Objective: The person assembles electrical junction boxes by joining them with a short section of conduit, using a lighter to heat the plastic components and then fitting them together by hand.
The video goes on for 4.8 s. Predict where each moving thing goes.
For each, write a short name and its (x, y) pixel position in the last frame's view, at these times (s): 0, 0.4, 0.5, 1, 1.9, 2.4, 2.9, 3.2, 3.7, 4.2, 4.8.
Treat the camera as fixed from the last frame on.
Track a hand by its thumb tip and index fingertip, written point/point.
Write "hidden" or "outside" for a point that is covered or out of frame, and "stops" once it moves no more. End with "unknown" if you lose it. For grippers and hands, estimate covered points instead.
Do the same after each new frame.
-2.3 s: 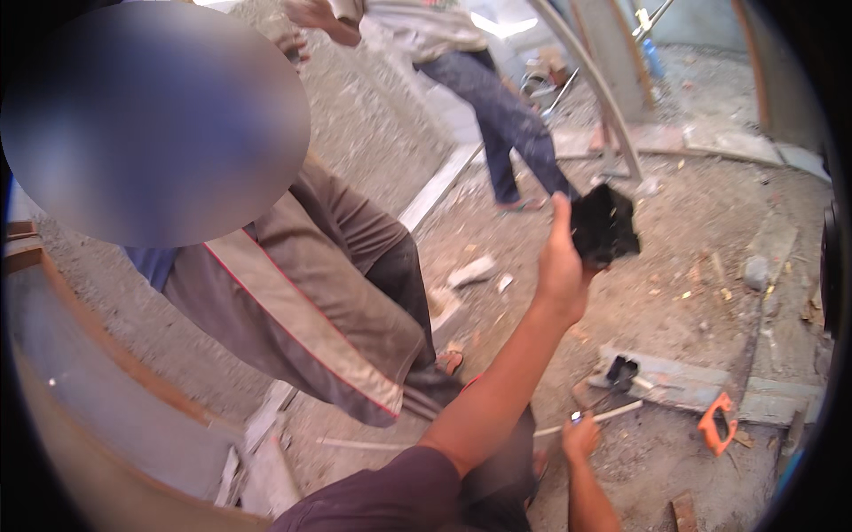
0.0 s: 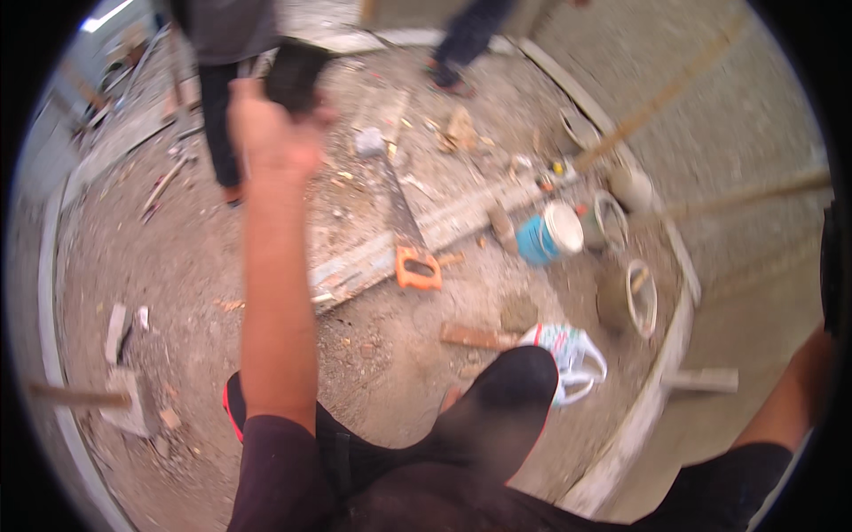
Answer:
black plastic junction box: (296, 76) (234, 85) (163, 114) (111, 119) (92, 127) (99, 101) (92, 148) (88, 147) (122, 128) (129, 121) (141, 119)
long white conduit pipe: hidden (770, 158) outside (428, 178) (418, 194) (395, 183) (352, 194) (372, 201) (376, 189) (380, 197) (443, 240)
purple lighter: hidden hidden outside (306, 196) (304, 212) (290, 167) (248, 240) (282, 184) (320, 230) (335, 247) (421, 302)
left hand: (242, 79)/(284, 65) (186, 105)/(231, 76) (124, 139)/(161, 107) (80, 108)/(110, 98) (75, 108)/(116, 94) (33, 188)/(113, 54) (34, 179)/(86, 110) (34, 194)/(74, 115) (60, 151)/(116, 87) (64, 150)/(119, 76) (61, 164)/(137, 51)

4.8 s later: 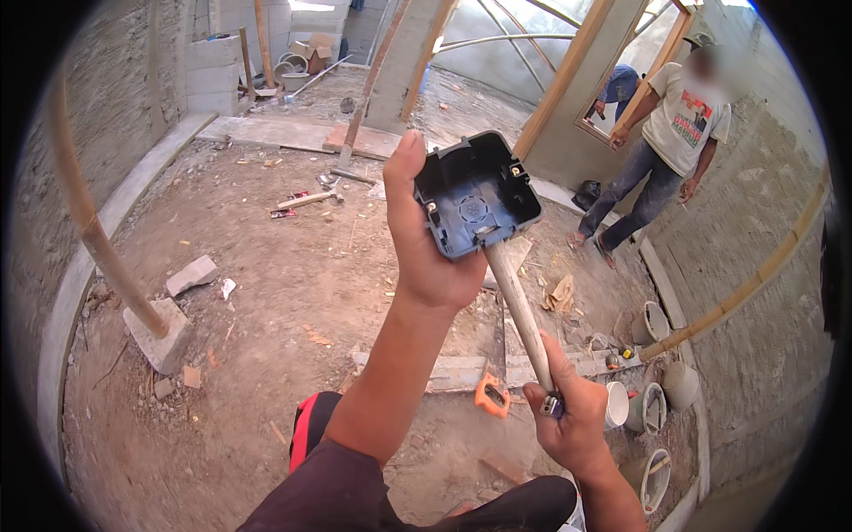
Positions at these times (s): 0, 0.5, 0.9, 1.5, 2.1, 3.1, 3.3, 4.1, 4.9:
black plastic junction box: (475, 194) (472, 191) (477, 227) (480, 261) (507, 315) (441, 382) (433, 388) (422, 383) (438, 369)
long white conduit pipe: (546, 379) (544, 393) (568, 383) (548, 385) (533, 386) stops
purple lighter: (552, 404) (555, 418) (568, 381) (512, 318) (529, 319) (450, 385) hidden hidden (451, 372)
left hand: (383, 147)/(486, 140) (368, 151)/(457, 133) (281, 120)/(336, 106) (494, 290)/(469, 244) (504, 349)/(494, 283) (403, 379)/(399, 345) (400, 385)/(401, 362) (393, 384)/(394, 375) (404, 381)/(406, 371)
right hand: (530, 390)/(542, 334) (522, 409)/(538, 349) (545, 374)/(550, 346) (498, 308)/(482, 311) (517, 316)/(520, 297) (442, 401)/(448, 365) (434, 406)/(440, 373) (424, 403)/(427, 369) (434, 387)/(445, 345)

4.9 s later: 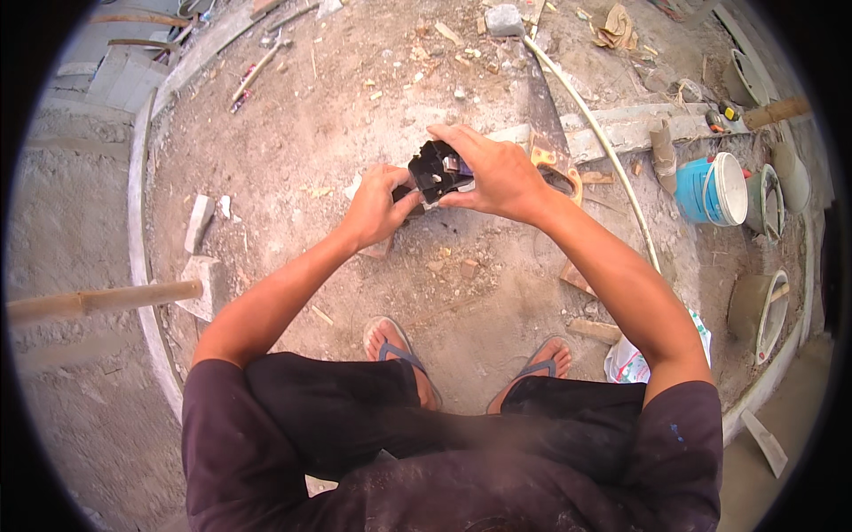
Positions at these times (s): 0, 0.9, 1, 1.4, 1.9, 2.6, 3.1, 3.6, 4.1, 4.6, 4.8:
black plastic junction box: (438, 170) (468, 118) (465, 115) (460, 126) (459, 148) (484, 117) (466, 109) (494, 68) (563, 45) (545, 47) (568, 35)
black plastic junction box: (405, 199) (371, 163) (359, 161) (345, 171) (340, 175) (322, 154) (312, 152) (220, 104) (220, 69) (223, 59) outside
purple lighter: (462, 168) (538, 110) (543, 111) (544, 122) (536, 144) (587, 105) (554, 104) (603, 77) (661, 68) (642, 71) (668, 82)
short white conduit piece: hidden (398, 144) (392, 139) (379, 146) (376, 145) (372, 143) (357, 126) (350, 62) (401, 16) (382, 11) outside
left hand: (415, 199)/(415, 183) (416, 148)/(410, 124) (414, 145)/(408, 117) (408, 151)/(407, 118) (407, 157)/(407, 132) (399, 159)/(394, 129) (375, 135)/(371, 108) (375, 104)/outside (365, 118)/outside (357, 120)/outside (280, 57)/outside
right hand: (446, 197)/(432, 132) (469, 195)/(468, 46) (467, 186)/(474, 34) (469, 197)/(470, 45) (473, 211)/(459, 60) (503, 205)/(485, 39) (484, 188)/(471, 40) (488, 139)/outside (532, 131)/outside (507, 125)/outside (513, 107)/outside

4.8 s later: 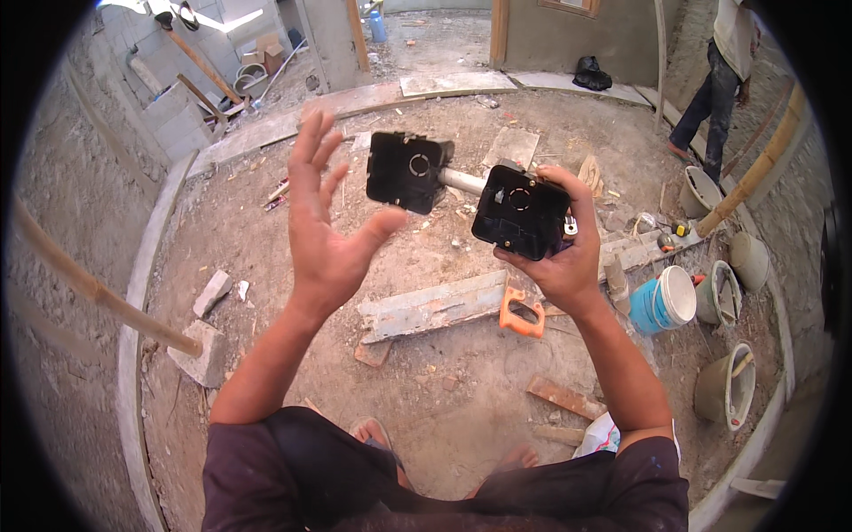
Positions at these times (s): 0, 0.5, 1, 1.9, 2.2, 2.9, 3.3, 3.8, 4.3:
black plastic junction box: (520, 213) (458, 241) (392, 245) (454, 209) (466, 177) (456, 168) (464, 181) (486, 156) (475, 149)
black plastic junction box: (406, 172) (383, 155) (449, 156) (537, 119) (495, 68) (488, 66) (524, 109) (523, 107) (521, 86)
purple lighter: (570, 229) (502, 274) (549, 158) (606, 147) (608, 139) (586, 149) (597, 146) (607, 156) (580, 167)
short white conduit piece: (462, 180) (426, 196) (447, 186) (491, 164) (475, 122) (472, 121) (483, 150) hidden hidden
left hand: (410, 213)/(318, 112) (345, 166)/(398, 164) (448, 126)/(421, 149) (501, 106)/(499, 125) (465, 70)/(462, 83) (452, 64)/(465, 80) (488, 107)/(485, 96) (497, 152)/(491, 85) (507, 140)/(485, 83)
right hand: (491, 252)/(535, 169) (443, 286)/(490, 207) (498, 155)/(510, 100) (556, 131)/(557, 98) (569, 119)/(573, 91) (541, 146)/(547, 113) (549, 152)/(551, 105) (552, 157)/(567, 98) (553, 145)/(573, 116)

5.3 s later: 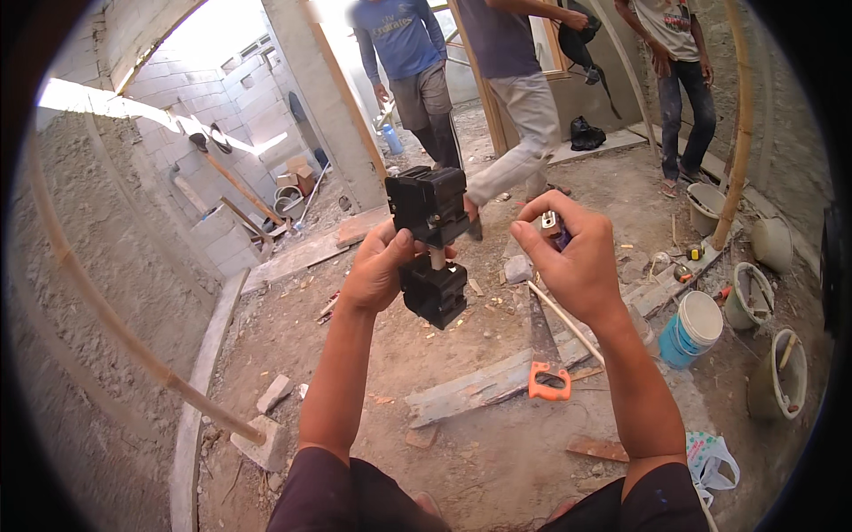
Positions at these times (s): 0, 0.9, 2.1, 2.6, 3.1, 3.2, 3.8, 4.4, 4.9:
black plastic junction box: (434, 291) (410, 283) (393, 284) (345, 255) (323, 227) (324, 224) (311, 162) (261, 120) (256, 160)
black plastic junction box: (427, 202) (432, 207) (399, 200) (342, 172) (322, 139) (326, 134) (414, 45) (421, 35) (396, 42)
purple lighter: (555, 230) (510, 239) (481, 230) (462, 237) (466, 217) (468, 212) (488, 160) (511, 137) (464, 146)
short white conduit piece: (437, 257) hidden (398, 259) hidden hidden hidden (354, 109) (348, 52) (318, 96)
left hand: (409, 232)/(435, 218) (423, 247)/(410, 198) (383, 236)/(386, 215) (315, 219)/(324, 176) (288, 189)/(297, 149) (290, 183)/(301, 143) (375, 34)/(373, 47) outside (379, 40)/(341, 38)
right hand: (511, 227)/(528, 226) (511, 221)/(509, 248) (491, 206)/(483, 255) (471, 213)/(461, 273) (482, 189)/(454, 246) (480, 186)/(451, 241) (513, 142)/(473, 192) (521, 113)/(491, 159) (477, 108)/(448, 182)

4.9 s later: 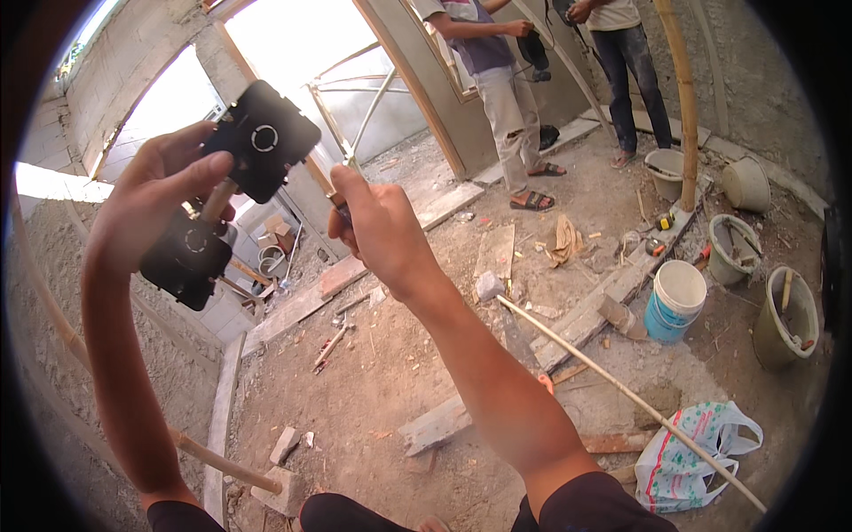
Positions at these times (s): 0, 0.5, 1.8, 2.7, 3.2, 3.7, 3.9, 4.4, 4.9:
black plastic junction box: (186, 259) (172, 254) hidden (649, 324) (770, 387) hidden hidden hidden hidden
black plastic junction box: (262, 140) (236, 150) hidden (700, 270) hidden hidden hidden hidden hidden
purple lighter: (342, 206) (324, 212) hidden (766, 253) hidden hidden hidden hidden hidden
left hand: (232, 158)/(232, 142) (218, 141)/(229, 144) unknown
right hand: (343, 170)/(340, 239) (343, 184)/(327, 224) (379, 165)/(368, 193) (722, 287)/(747, 272) unknown

